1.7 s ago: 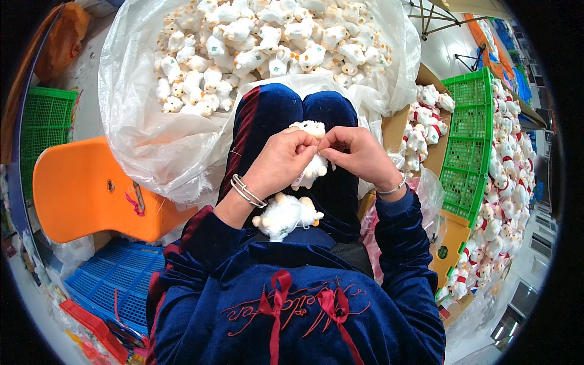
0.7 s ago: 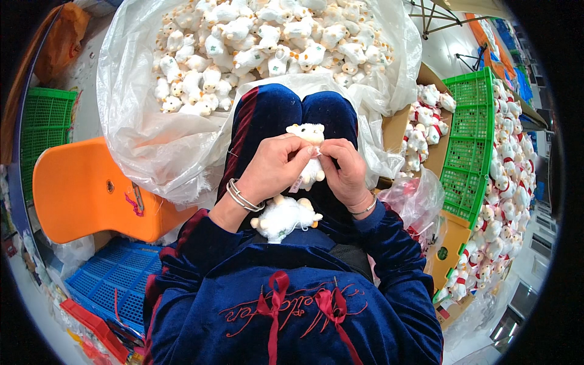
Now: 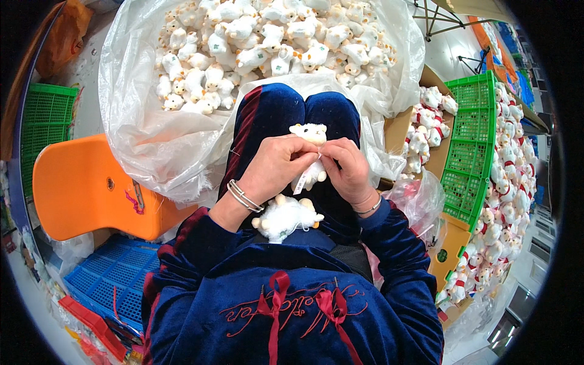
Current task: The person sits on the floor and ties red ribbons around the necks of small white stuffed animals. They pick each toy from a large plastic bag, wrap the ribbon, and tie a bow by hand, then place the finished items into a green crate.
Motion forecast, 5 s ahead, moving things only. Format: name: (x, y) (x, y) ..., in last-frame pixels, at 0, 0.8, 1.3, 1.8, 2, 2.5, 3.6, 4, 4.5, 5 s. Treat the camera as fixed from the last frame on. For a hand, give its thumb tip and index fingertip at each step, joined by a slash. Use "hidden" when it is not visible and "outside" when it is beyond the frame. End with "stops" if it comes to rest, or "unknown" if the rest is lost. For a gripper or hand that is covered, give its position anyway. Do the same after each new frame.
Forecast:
right hand: (320, 157)/(323, 151) (318, 158)/(323, 153) (319, 160)/(323, 154) (318, 160)/(322, 154) (318, 160)/(322, 156) (318, 161)/(322, 155) (317, 155)/(320, 153) (323, 152)/(321, 151) (320, 151)/(322, 142) (322, 143)/(327, 144)

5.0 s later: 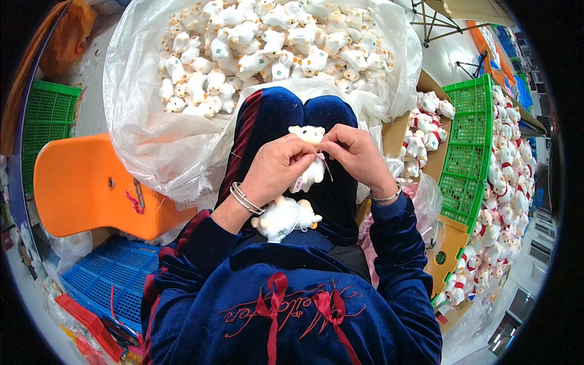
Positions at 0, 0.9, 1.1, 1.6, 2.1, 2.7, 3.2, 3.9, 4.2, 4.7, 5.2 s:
right hand: (321, 145)/(326, 146) (321, 155)/(321, 146) (318, 154)/(320, 147) (318, 154)/(319, 150) (319, 150)/(319, 147) (320, 147)/(323, 146) (320, 159)/(318, 154) (319, 155)/(320, 149) (318, 158)/(322, 153) stops

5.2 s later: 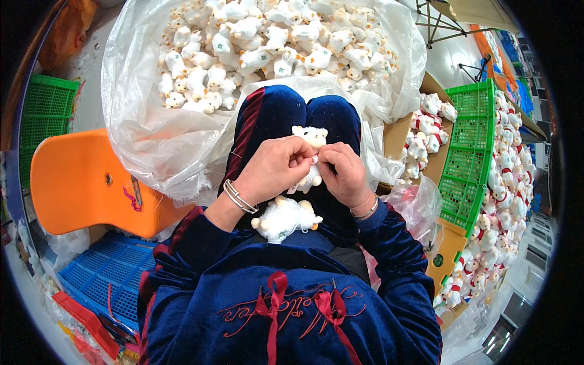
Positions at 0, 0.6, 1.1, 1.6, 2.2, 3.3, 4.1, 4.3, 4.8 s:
left hand: (309, 162)/(307, 159) (310, 157)/(310, 153) (307, 155)/(309, 151) (307, 157)/(304, 154) (303, 157)/(299, 157) (301, 157)/(294, 157) (305, 162)/(297, 156) (300, 164)/(298, 156) (294, 165)/(293, 159)
right hand: (317, 161)/(322, 157) (331, 155)/(340, 151) (320, 162)/(322, 157) (319, 159)/(322, 156) (320, 162)/(324, 158) (325, 182)/(324, 176) (317, 163)/(316, 164) (317, 163)/(319, 165) (320, 157)/(319, 152)

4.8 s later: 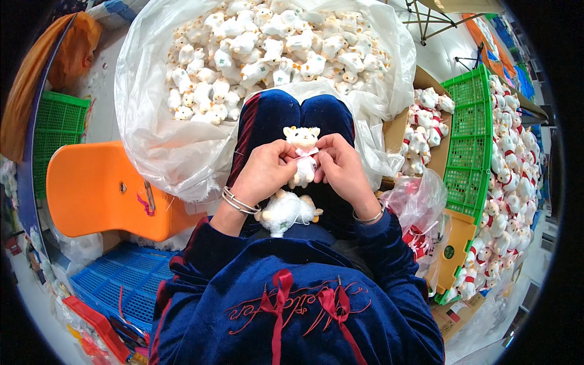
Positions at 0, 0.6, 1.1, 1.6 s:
left hand: (294, 162)/(293, 157) (308, 157)/(295, 155) (305, 155)/(293, 158) (302, 148)/(295, 155)
right hand: (317, 154)/(316, 149) (314, 150)/(314, 157) (326, 146)/(322, 154) (318, 153)/(318, 153)

